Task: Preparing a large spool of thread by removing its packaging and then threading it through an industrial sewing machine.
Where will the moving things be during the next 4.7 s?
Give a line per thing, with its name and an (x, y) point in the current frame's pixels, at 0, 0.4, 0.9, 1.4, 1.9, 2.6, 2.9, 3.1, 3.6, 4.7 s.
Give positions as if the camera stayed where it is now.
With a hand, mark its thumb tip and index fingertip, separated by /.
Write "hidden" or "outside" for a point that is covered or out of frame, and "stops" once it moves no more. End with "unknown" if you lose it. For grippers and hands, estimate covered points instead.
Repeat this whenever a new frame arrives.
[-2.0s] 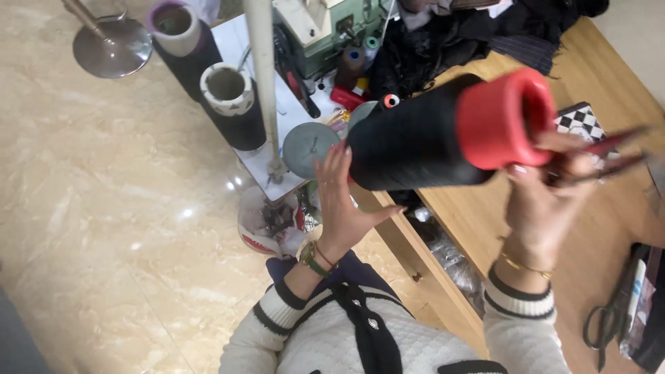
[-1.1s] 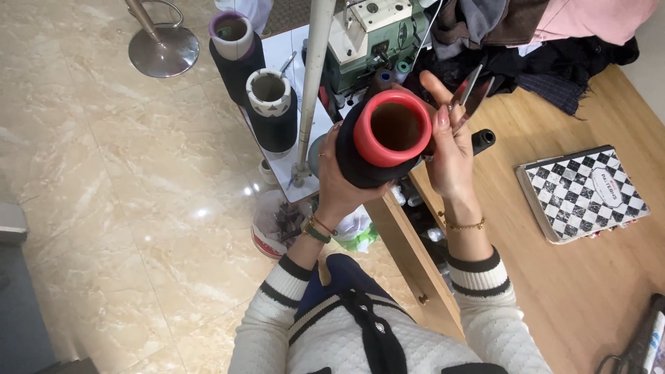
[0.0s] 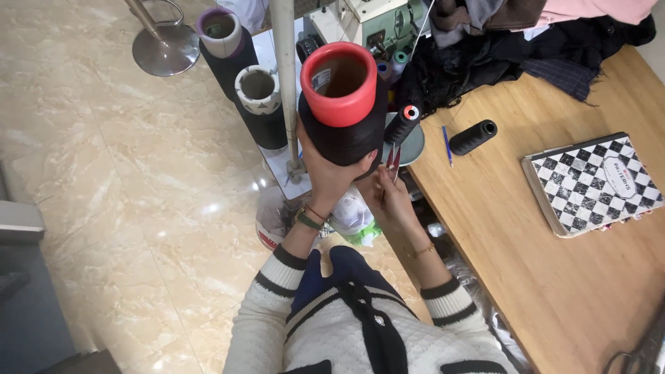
large black thread cone with red core: (342, 107) (358, 126) (364, 128) (344, 115) (343, 119) (340, 99) stops
metal thread snips: (393, 166) (437, 196) (436, 197) (463, 168) (433, 42) (544, 81) (583, 103) (591, 82) (561, 79) (440, 132)
left hand: (371, 155)/(300, 103) (381, 169)/(308, 125) (383, 168)/(317, 124) (370, 152)/(303, 120) (340, 157)/(298, 124) (354, 148)/(367, 131) (498, 96)/(506, 87) (495, 109)/(502, 86) (469, 67)/(454, 84) (444, 55)/(429, 66)
right hand: (384, 171)/(375, 174) (415, 196)/(407, 206) (410, 206)/(409, 208) (434, 186)/(427, 192) (390, 60)/(375, 55) (470, 108)/(470, 106) (503, 125)/(496, 125) (516, 104)/(508, 107) (505, 102)/(494, 110) (433, 140)/(444, 123)

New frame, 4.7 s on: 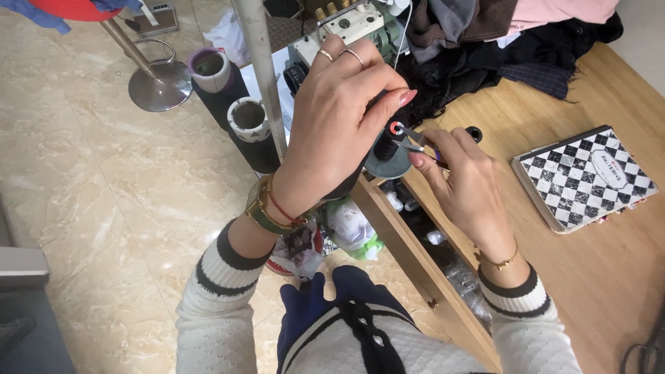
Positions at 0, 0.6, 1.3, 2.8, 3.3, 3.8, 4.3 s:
metal thread snips: (421, 148) (535, 159) (465, 218) (411, 155) (415, 143) (416, 136) (456, 110)
left hand: (409, 83)/(397, 93) (421, 106)/(416, 109) (347, 74)/(360, 74) (366, 110)/(374, 100) (377, 118)/(376, 102) (365, 103)/(376, 99) (364, 99)/(367, 92)
right hand: (415, 155)/(423, 138) (516, 106)/(496, 104) (430, 161)/(410, 180) (375, 117)/(380, 120) (379, 108)/(382, 113) (368, 110)/(378, 100) (409, 68)/(412, 52)

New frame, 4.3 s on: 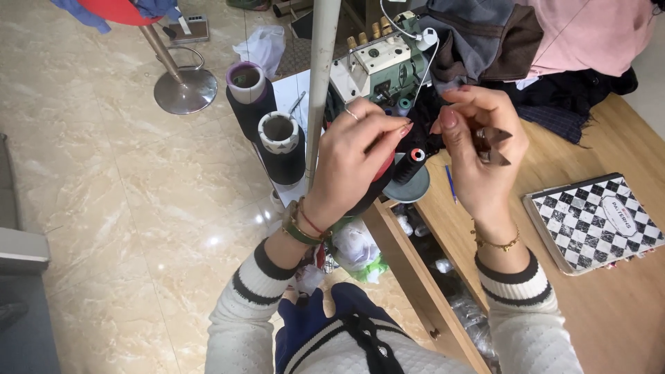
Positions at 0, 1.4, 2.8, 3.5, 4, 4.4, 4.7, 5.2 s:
metal thread snips: (490, 146) (484, 148) (453, 152) (438, 139) (441, 131) (448, 124) (445, 143) (449, 148)
left hand: (404, 127)/(407, 121) (404, 138)/(406, 139) (390, 139)/(400, 134) (388, 141)/(394, 127) (381, 131)/(390, 122) (382, 134)/(391, 124) (377, 128)/(384, 114) (382, 131)/(390, 121)
right hand: (450, 104)/(453, 90) (428, 121)/(431, 122) (401, 135)/(410, 135) (389, 131)/(388, 124) (396, 132)/(386, 118) (388, 132)/(390, 121) (390, 138)/(394, 131) (400, 136)/(412, 111)

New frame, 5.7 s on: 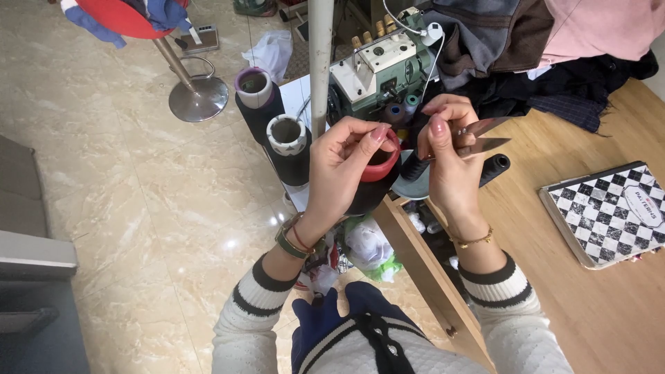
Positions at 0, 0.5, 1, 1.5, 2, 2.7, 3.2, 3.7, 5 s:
metal thread snips: (478, 138) (504, 104) (506, 97) (479, 135) (508, 131) (492, 177) (446, 178) (440, 153) (460, 188)
left hand: (384, 135)/(391, 125) (376, 138)/(383, 133) (386, 146)/(395, 149) (388, 139)/(397, 143) (387, 144)/(399, 141) (359, 190)/(348, 162) (393, 166)/(377, 130) (372, 171)/(358, 138) (401, 169)/(373, 102)
right hand: (438, 117)/(438, 123) (464, 94)/(458, 88) (452, 89)/(454, 89) (434, 99)/(444, 104) (457, 98)/(464, 101) (466, 175)/(468, 161) (412, 174)/(424, 133) (389, 156)/(397, 151) (439, 201)/(461, 163)

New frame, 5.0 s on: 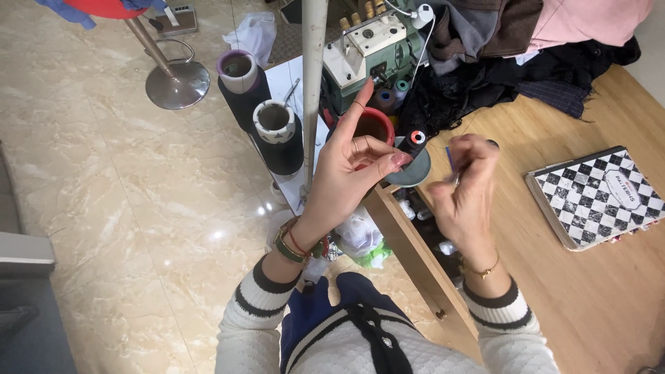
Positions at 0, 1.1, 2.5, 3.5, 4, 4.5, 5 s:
metal thread snips: (457, 175) (487, 104) (499, 38) (463, 148) (400, 137) (408, 243) (411, 284)
wooden drawer: (441, 274) (441, 274) (441, 274) (441, 274) (441, 274) (441, 274) (458, 289)
left hand: (399, 156)/(368, 85) (402, 168)/(374, 96) (404, 177)/(378, 105) (401, 154)/(370, 90) (405, 161)/(376, 95) (401, 251)/(402, 237) (394, 259)/(402, 250)
right hand: (437, 188)/(458, 149) (437, 98)/(439, 64) (434, 29)/(424, 38) (445, 148)/(458, 118) (412, 114)/(404, 121) (454, 192)/(446, 186) (412, 284)/(412, 284)

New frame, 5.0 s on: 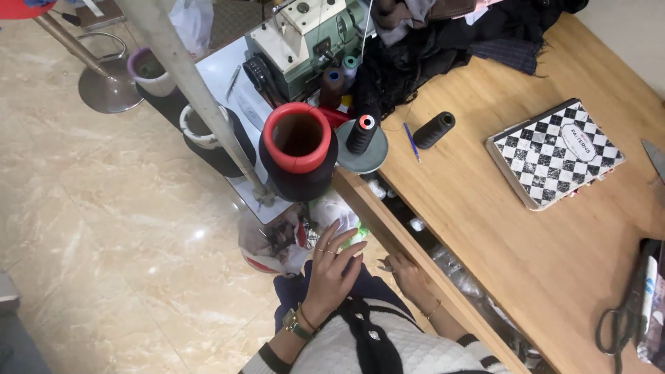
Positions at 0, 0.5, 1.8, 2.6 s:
metal thread snips: (387, 266) (406, 248) hidden outside
wooden drawer: (431, 265) (427, 250) hidden hidden
small black thread spool: (433, 130) (433, 130) (19, 350) outside
left hand: (358, 254)/(365, 245) (358, 258)/(364, 250) (54, 353)/(49, 318) outside
right hand: (388, 265)/(388, 265) (403, 254)/(393, 252) (105, 299)/(67, 279) outside

